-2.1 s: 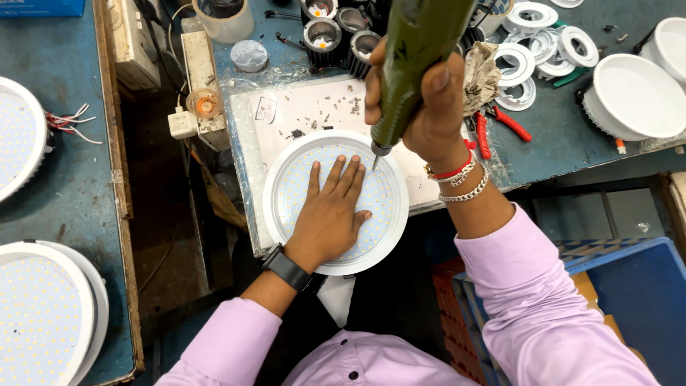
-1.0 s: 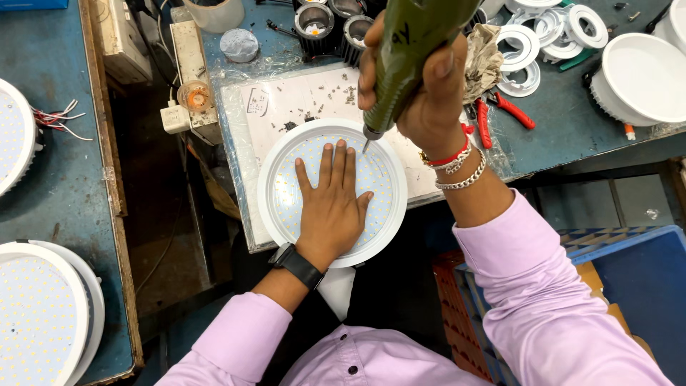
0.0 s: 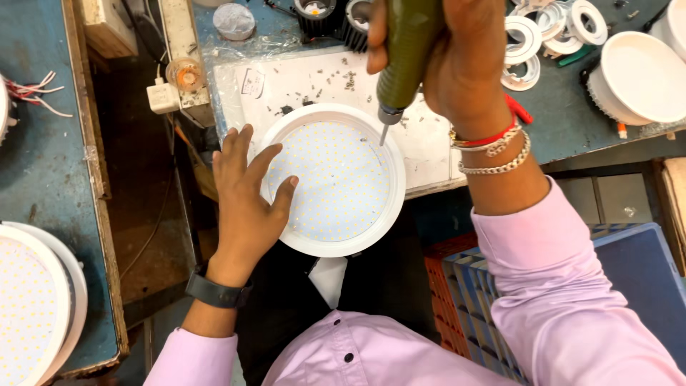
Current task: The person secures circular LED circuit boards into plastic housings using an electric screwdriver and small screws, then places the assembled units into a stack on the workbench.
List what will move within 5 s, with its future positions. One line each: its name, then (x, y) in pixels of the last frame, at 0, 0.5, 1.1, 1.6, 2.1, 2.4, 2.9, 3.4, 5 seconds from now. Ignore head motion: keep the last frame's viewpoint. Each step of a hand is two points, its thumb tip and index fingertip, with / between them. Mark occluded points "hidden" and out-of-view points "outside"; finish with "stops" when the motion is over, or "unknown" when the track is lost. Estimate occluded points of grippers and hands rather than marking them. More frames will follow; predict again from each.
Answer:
green electric screwdriver: (409, 45) hidden hidden hidden hidden hidden hidden (237, 73) hidden
left hand: (293, 182)/(280, 148) (282, 188)/(263, 173) (283, 192)/(270, 171) (287, 198)/(268, 172) (290, 201)/(268, 171) (287, 199)/(268, 169) (282, 197)/(265, 167) (287, 196)/(265, 163) (323, 202)/(314, 200)
right hand: outside/(398, 1) (381, 176)/(390, 140) (372, 185)/(386, 145) (369, 178)/(385, 144) (368, 174)/(385, 145) (368, 175)/(384, 145) (367, 180)/(383, 147) (371, 178)/(384, 141) unknown

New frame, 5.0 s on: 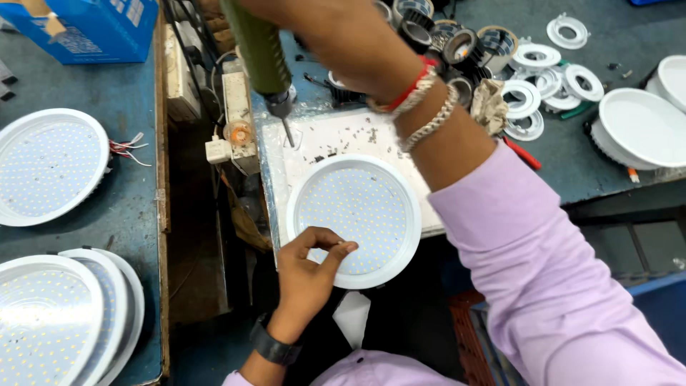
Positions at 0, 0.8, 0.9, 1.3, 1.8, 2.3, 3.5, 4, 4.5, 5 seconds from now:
green electric screwdriver: hidden (434, 118) (436, 119) (458, 144) (467, 158) (470, 165) (487, 151) (467, 152) (472, 141) (483, 131)
left hand: (349, 242)/(341, 241) (395, 243)/(385, 240) (398, 243)/(387, 238) (401, 282)/(400, 236) (397, 276)/(397, 236) (398, 274)/(396, 229) (405, 253)/(397, 225) (392, 243)/(400, 232) (392, 232)/(397, 228) (403, 242)/(401, 239)

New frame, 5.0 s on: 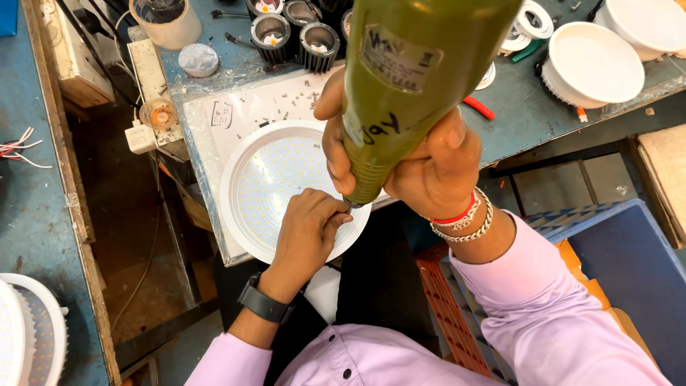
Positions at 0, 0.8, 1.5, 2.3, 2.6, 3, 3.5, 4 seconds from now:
green electric screwdriver: (405, 84) (389, 118) (402, 136) (407, 57) (467, 46) (462, 42) (227, 83) (146, 117)
left hand: (348, 216)/(346, 213) (361, 244)/(345, 205) (359, 240)/(344, 207) (364, 220)/(348, 197) (364, 139)/(363, 138) (367, 143)/(365, 142) (303, 227)/(282, 231) (267, 225)/(252, 223)
right hand: (463, 131)/(333, 88) (413, 163)/(333, 136) (423, 183)/(338, 151) (457, 48)/(369, 62) (509, 46)/(423, 65) (509, 74)/(409, 73) (263, 127)/(202, 104) (156, 174)/(137, 122)

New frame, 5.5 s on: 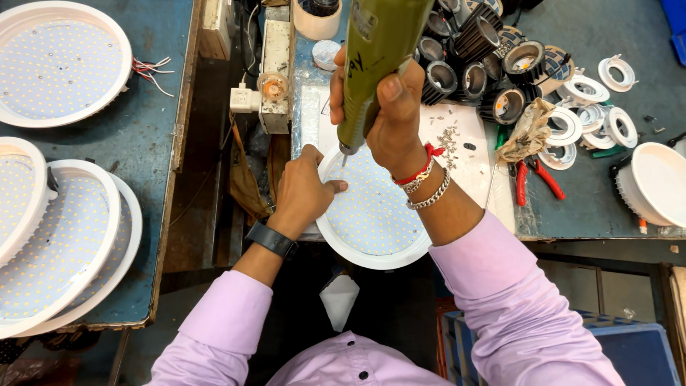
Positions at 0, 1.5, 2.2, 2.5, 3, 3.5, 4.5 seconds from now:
green electric screwdriver: (375, 56) (545, 59) (678, 88) (681, 95) (678, 97) (651, 105) (481, 70)
left hand: (345, 186)/(321, 165) (369, 167)/(363, 141) (427, 144)/(432, 148) (425, 144)/(434, 149) (444, 165)/(445, 165) (450, 162)/(451, 167) (362, 217)/(354, 213)
right hand: (393, 84)/(339, 61) (645, 25)/(524, 27) outside/(608, 101) outside/(614, 104) outside/(604, 110) outside/(575, 107) (555, 120)/(394, 83)

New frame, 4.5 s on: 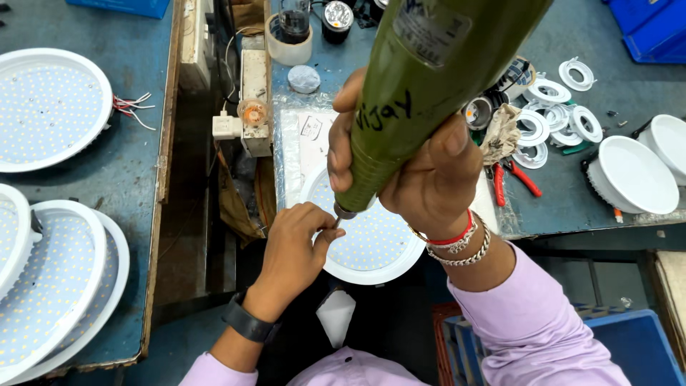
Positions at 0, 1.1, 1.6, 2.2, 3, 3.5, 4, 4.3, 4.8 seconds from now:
green electric screwdriver: (413, 91) (401, 110) (442, 86) (633, 99) (528, 92) (477, 109) (465, 145) (465, 166) (483, 168)
left hand: (340, 232)/(331, 228) (342, 219)/(347, 202) (350, 215)/(356, 189) (429, 176)/(427, 183) (403, 230)/(400, 226) (380, 234)/(377, 224) (369, 239)/(380, 222) stops
right hand: (472, 133)/(344, 106) (417, 150)/(364, 115) (472, 123)/(399, 96) (683, 129)/(564, 115) (587, 140)/(459, 118) (514, 156)/(418, 126) (487, 185)/(415, 153) (489, 201)/(412, 164) (509, 205)/(415, 164)

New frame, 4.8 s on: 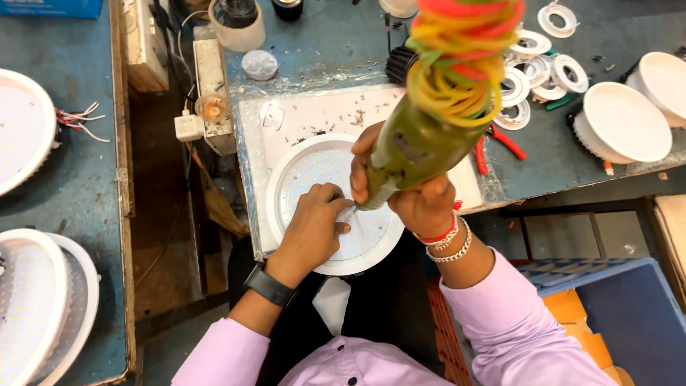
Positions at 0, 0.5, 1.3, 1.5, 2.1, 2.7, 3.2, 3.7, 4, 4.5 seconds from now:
green electric screwdriver: (423, 145) (437, 168) (541, 83) (507, 93) (469, 93) (436, 90) (423, 73) (291, 117) (309, 135) (336, 186)
left hand: (345, 228)/(353, 207) (344, 229)/(351, 206) (395, 158)/(396, 161) (405, 145)/(402, 149) (375, 230)/(372, 225) (372, 229)/(360, 225) (351, 228)/(341, 225) (316, 266)/(303, 234) (317, 279)/(305, 244) (314, 262)/(315, 244)
right hand: (445, 182)/(360, 148) (446, 206)/(373, 163) (574, 115)/(495, 104) (536, 115)/(473, 114) (520, 109)/(436, 111) (466, 136)/(370, 115) (447, 139)/(348, 115) (320, 162)/(257, 146) (324, 184)/(276, 166) (374, 193)/(314, 180)

